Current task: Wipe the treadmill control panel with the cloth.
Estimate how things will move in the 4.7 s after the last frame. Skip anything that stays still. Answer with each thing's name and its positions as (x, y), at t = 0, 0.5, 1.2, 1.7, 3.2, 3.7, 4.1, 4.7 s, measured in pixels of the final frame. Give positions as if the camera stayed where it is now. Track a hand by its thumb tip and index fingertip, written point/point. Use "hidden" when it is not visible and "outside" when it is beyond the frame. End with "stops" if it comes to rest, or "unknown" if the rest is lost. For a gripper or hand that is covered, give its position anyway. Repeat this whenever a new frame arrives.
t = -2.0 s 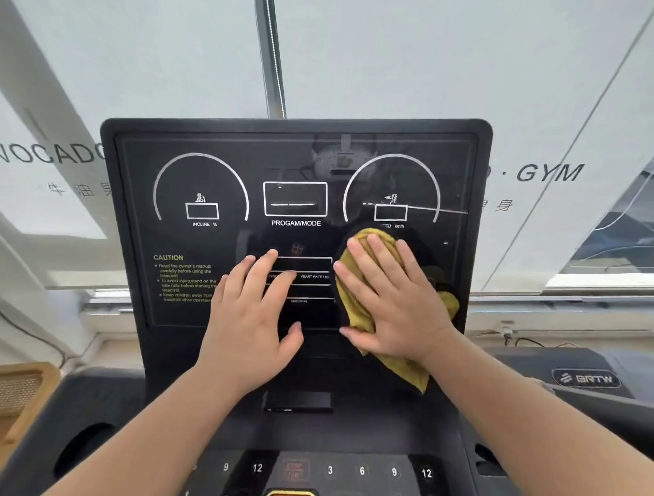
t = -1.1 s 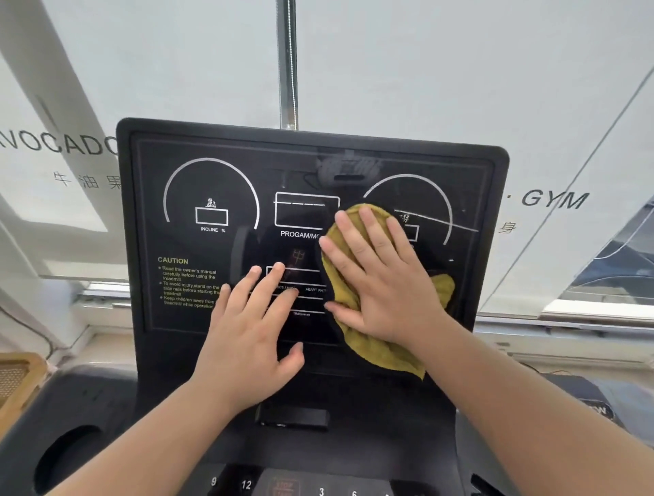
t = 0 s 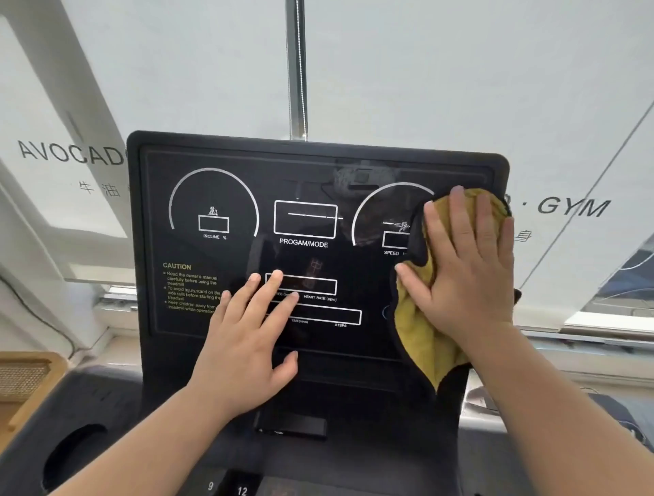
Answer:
yellow and gray cleaning cloth: (452, 284) (394, 222) (249, 241) (286, 245) (192, 375) (127, 385) (116, 411) (185, 375)
left hand: (293, 359)/(290, 301) (240, 341)/(243, 290) (172, 348)/(166, 294) (139, 378)/(147, 314) (166, 359)/(165, 343) (128, 327)/(129, 326) (122, 366)/(100, 353) (165, 334)/(156, 336)
right hand: (401, 262)/(433, 202) (329, 197)/(400, 133) (195, 238)/(206, 167) (235, 206)/(307, 162) (195, 344)/(203, 301) (153, 360)/(169, 365) (175, 346)/(167, 297) (249, 306)/(242, 299)

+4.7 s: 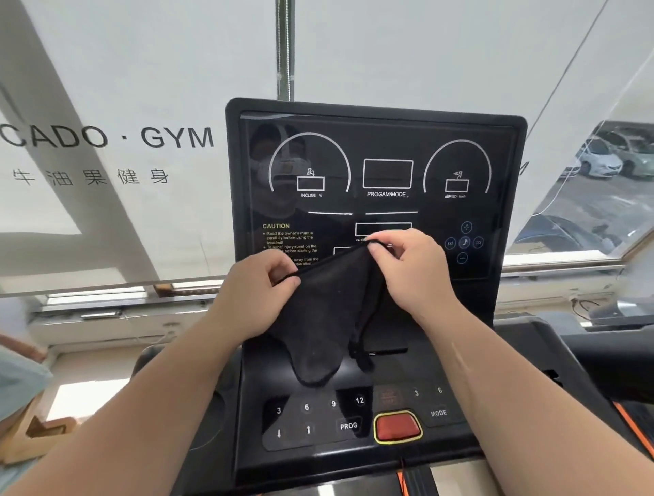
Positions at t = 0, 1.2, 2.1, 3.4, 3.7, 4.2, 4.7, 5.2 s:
yellow and gray cleaning cloth: (327, 307) (332, 280) (349, 239) (295, 218) (305, 281) (301, 211) (328, 194) (320, 267)
left hand: (296, 279)/(295, 280) (233, 237)/(237, 216) (195, 219)/(237, 216) (183, 221)/(231, 217) (212, 241)/(236, 230) (213, 240)/(238, 220) (242, 248)/(238, 233) (254, 257)/(236, 238)
right hand: (370, 244)/(362, 239) (295, 292)/(322, 224) (308, 249)/(317, 182) (256, 215)/(255, 162) (276, 307)/(252, 264) (259, 222)/(264, 156) (293, 211)/(268, 156) (286, 298)/(271, 242)

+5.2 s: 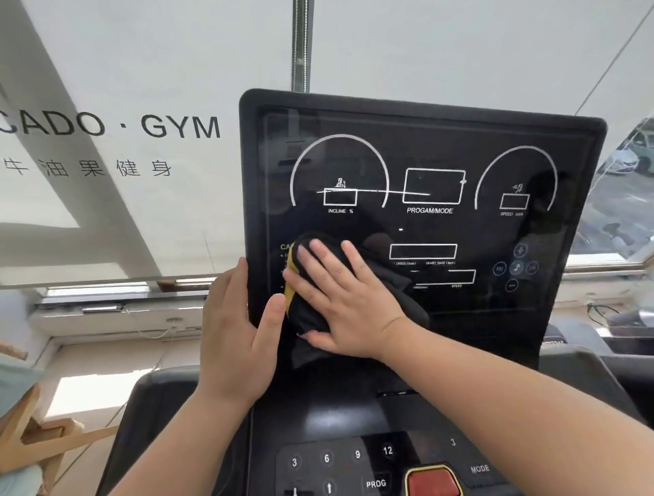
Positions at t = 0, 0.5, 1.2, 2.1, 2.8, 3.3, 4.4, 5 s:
yellow and gray cleaning cloth: (345, 295) (425, 168) (444, 254) (498, 272) (486, 290) (526, 222) (496, 399) (397, 399)
left hand: (272, 291)/(249, 260) (314, 292)/(280, 247) (360, 306)/(337, 260) (379, 350)/(366, 315) (407, 367)/(379, 353) (424, 380)/(390, 373) (404, 405)/(377, 375) (345, 411)/(326, 372)
right hand: (305, 328)/(289, 264) (370, 189)/(385, 99) (388, 274)/(389, 198) (450, 267)/(484, 202) (435, 302)/(435, 244) (476, 213)/(526, 154) (476, 369)/(483, 326) (351, 398)/(346, 345)

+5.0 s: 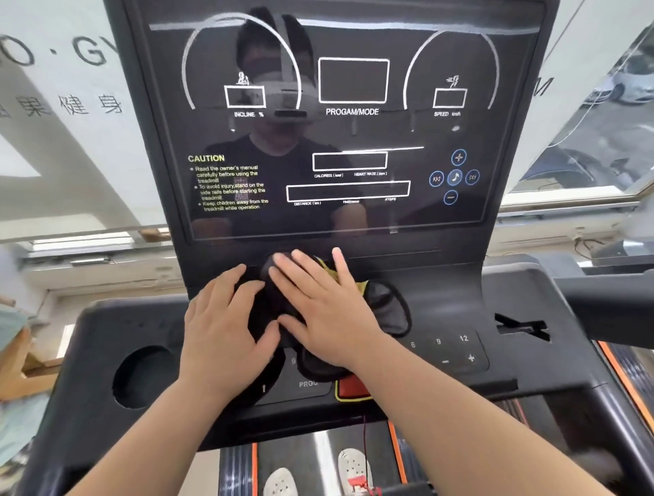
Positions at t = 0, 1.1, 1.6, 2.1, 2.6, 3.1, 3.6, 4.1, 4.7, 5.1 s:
yellow and gray cleaning cloth: (329, 312) (428, 358) (450, 346) (489, 353) (488, 369) (462, 377) (418, 377) (422, 377) (309, 402) (243, 386)
left hand: (273, 322)/(259, 291) (314, 367)/(298, 344) (326, 366)/(304, 347) (349, 380)/(305, 350) (345, 367)/(305, 350) (331, 356)/(308, 350) (311, 373)/(295, 344) (231, 383)/(219, 354) (164, 385)/(171, 346) (144, 384)/(154, 352)
right hand: (284, 313)/(280, 265) (379, 368)/(390, 317) (390, 345)/(412, 300) (437, 348)/(450, 307) (456, 384)/(456, 337) (434, 411)/(427, 354) (371, 404)/(375, 345) (362, 382)/(381, 327) (264, 423)/(294, 362) (172, 400)/(196, 336)

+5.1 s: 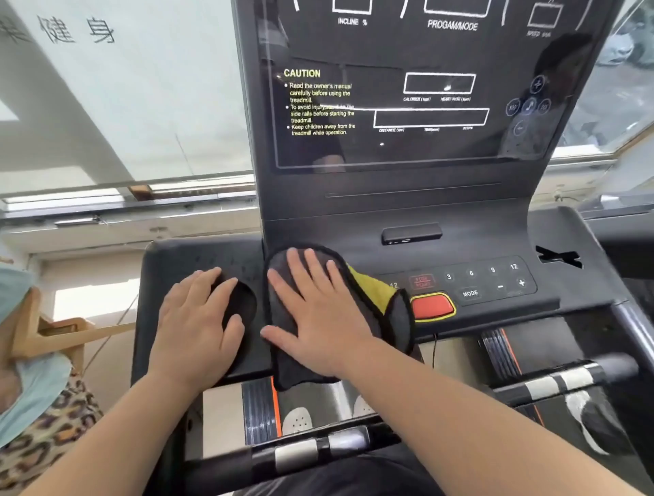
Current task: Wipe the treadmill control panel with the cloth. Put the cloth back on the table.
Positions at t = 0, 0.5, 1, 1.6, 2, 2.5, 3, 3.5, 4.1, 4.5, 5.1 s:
yellow and gray cleaning cloth: (329, 312) (356, 308) (376, 310) (348, 314) (429, 311) (446, 316) (461, 324) (567, 332) outside outside hidden
left hand: (234, 314)/(228, 287) (237, 318)/(233, 288) (237, 318)/(233, 287) (245, 315)/(236, 286) (352, 343)/(330, 316) (385, 339)/(377, 337) (403, 309)/(405, 313) (507, 345)/(511, 294) (610, 376)/(623, 342) outside outside
right hand: (266, 325)/(274, 269) (300, 297)/(339, 246) (332, 343)/(331, 279) (295, 347)/(298, 280) (402, 305)/(428, 263) (488, 306)/(495, 288) (520, 289)/(521, 299) (651, 314)/outside outside outside unknown

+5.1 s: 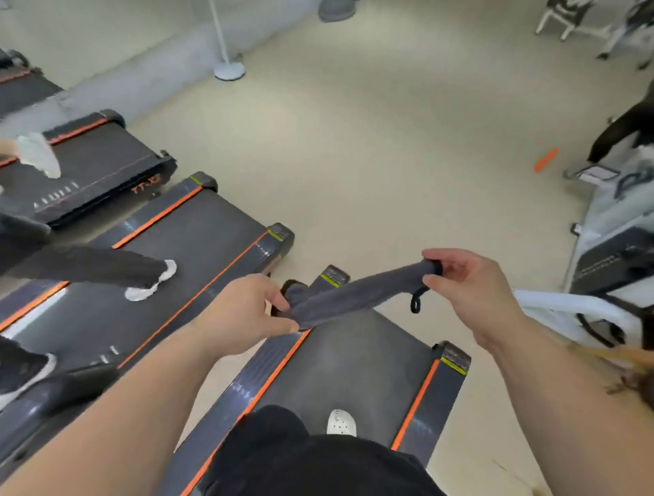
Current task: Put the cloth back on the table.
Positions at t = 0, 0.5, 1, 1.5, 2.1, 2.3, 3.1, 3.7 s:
yellow and gray cleaning cloth: (358, 294) (521, 242) (536, 220) (607, 218) (601, 235) (602, 236) outside outside
left hand: (296, 326)/(286, 312) (449, 239)/(440, 224) (478, 213)/(484, 208) (531, 217)/(530, 223) (571, 210)/(576, 210) (579, 206)/(584, 208) outside outside
right hand: (427, 279)/(420, 253) (536, 223)/(520, 199) (593, 218)/(599, 190) outside (646, 266)/(643, 256) (631, 269)/(638, 262) outside outside

